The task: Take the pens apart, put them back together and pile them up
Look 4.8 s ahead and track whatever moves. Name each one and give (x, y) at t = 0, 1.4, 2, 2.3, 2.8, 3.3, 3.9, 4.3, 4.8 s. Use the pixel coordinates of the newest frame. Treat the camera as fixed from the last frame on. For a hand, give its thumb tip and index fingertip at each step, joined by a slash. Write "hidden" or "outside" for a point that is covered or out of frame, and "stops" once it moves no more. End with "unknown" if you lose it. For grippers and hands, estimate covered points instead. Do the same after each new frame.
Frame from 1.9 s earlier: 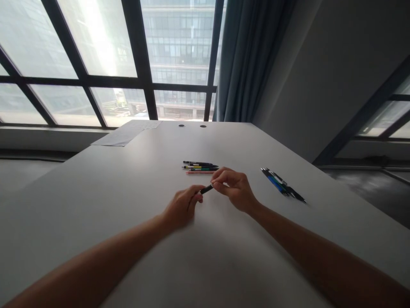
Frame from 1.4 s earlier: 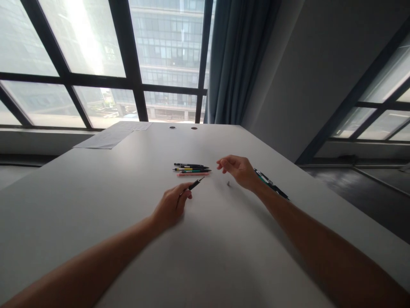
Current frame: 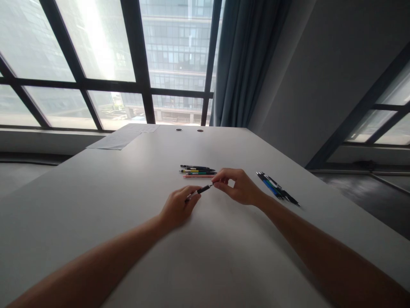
right hand: (213, 184)/(211, 183) (217, 186)/(215, 185) (217, 187)/(216, 186) (216, 188)/(214, 186) (216, 188)/(215, 186) (213, 187)/(212, 186) (211, 189)/(212, 184) (213, 192)/(212, 188) (211, 190)/(218, 197)

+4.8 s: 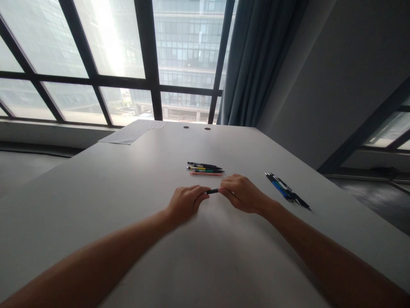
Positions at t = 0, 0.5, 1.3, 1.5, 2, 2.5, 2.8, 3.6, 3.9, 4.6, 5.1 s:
white pen with black grip: (204, 193) (205, 194) (212, 184) (213, 189) (221, 198) (212, 214) (215, 212) (230, 198) (222, 210) (223, 200) (222, 200)
left hand: (207, 194)/(211, 191) (207, 194)/(210, 190) (204, 190)/(205, 188) (208, 193)/(208, 192) (213, 203)/(210, 210) (208, 188)/(202, 203) (207, 186)/(204, 204) (207, 186)/(209, 201) stops
right hand: (217, 190)/(224, 196) (217, 192)/(224, 197) (228, 176)/(227, 180) (214, 193)/(202, 180) (208, 225)/(217, 206) (199, 252)/(205, 227) (199, 247)/(208, 224) (233, 206)/(229, 204) (212, 241)/(218, 221) (205, 219)/(216, 208) (204, 218)/(216, 209)

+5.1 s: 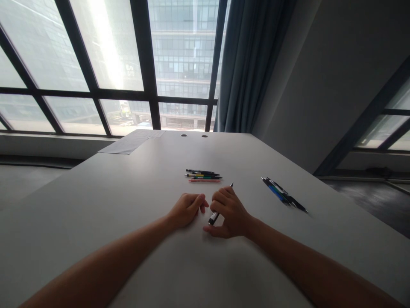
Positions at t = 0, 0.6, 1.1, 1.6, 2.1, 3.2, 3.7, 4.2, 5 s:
white pen with black grip: (220, 206) (239, 179) (233, 194) (235, 194) (222, 204) (234, 186) (290, 187) (289, 194) (289, 194)
left hand: (205, 193)/(207, 210) (205, 194)/(208, 209) (205, 201)/(205, 199) (207, 209)/(205, 202) (223, 237)/(229, 216) (213, 217)/(222, 206) (212, 216)/(216, 215) (210, 212)/(213, 212) (203, 200)/(206, 197)
right hand: (204, 225)/(215, 215) (225, 174)/(226, 178) (215, 202)/(220, 203) (214, 198)/(219, 200) (212, 193)/(213, 181) (230, 173)/(227, 165) (286, 185)/(283, 182) (277, 178)/(276, 175) (216, 188)/(214, 189)

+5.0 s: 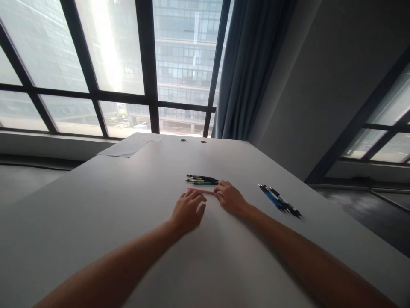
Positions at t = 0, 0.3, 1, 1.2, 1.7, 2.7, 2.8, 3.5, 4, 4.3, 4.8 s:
pink pen: (203, 192) (203, 197) (207, 201) (207, 200) (207, 201) (205, 196) (206, 198) (201, 197) (199, 196) (196, 199) (197, 199)
left hand: (204, 205)/(207, 202) (205, 204)/(210, 198) (203, 202)/(205, 201) (202, 202)/(204, 203) (204, 201)/(204, 201) (203, 197)/(200, 198) (205, 198)/(201, 199) (200, 197)/(197, 200) (205, 200)/(202, 197) (200, 199)/(199, 201) (205, 197)/(202, 200)
right hand: (216, 193)/(214, 194) (211, 197)/(210, 198) (214, 200)/(216, 209) (216, 200)/(217, 208) (216, 199)/(215, 204) (216, 198)/(213, 206) (218, 202)/(216, 209) (221, 204)/(216, 205) (217, 201)/(215, 205) (216, 204)/(213, 207) (214, 199)/(211, 202)

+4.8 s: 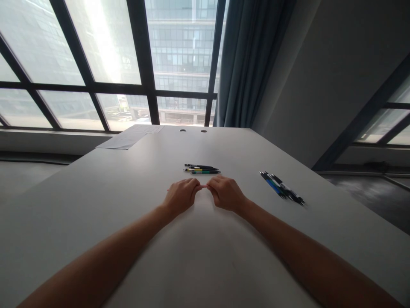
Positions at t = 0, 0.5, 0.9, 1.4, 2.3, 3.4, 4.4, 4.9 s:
pink pen: (191, 187) (190, 182) (188, 185) (192, 185) (189, 186) (193, 179) (189, 184) (192, 183)
left hand: (201, 185)/(198, 189) (199, 185)/(200, 189) (197, 186)/(197, 189) (200, 185)/(197, 187) (200, 187)/(199, 191) (193, 176)/(195, 174) (199, 186)/(201, 188) (200, 188)/(207, 192)
right hand: (211, 188)/(208, 191) (205, 190)/(209, 199) (211, 191)/(210, 195) (210, 188)/(210, 192) (205, 191)/(216, 198) (201, 186)/(201, 187) (206, 184)/(204, 192) (206, 196)/(209, 206)

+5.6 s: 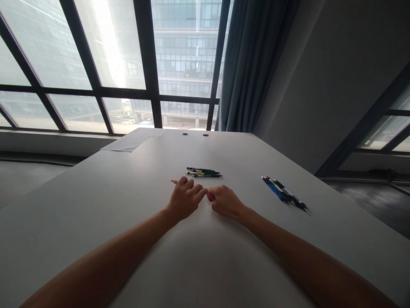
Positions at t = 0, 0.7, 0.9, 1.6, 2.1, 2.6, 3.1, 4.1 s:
left hand: (198, 190)/(204, 193) (203, 192)/(202, 191) (199, 191)/(199, 195) (205, 191)/(201, 190) (199, 190)/(204, 192) (200, 191)/(204, 194) (206, 196)/(203, 196) (202, 196)/(203, 200)
right hand: (216, 201)/(213, 204) (214, 198)/(210, 198) (214, 198)/(212, 200) (211, 194)/(211, 197) (208, 191)/(216, 201) (209, 194)/(220, 202) (210, 197)/(219, 206) (209, 203)/(213, 208)

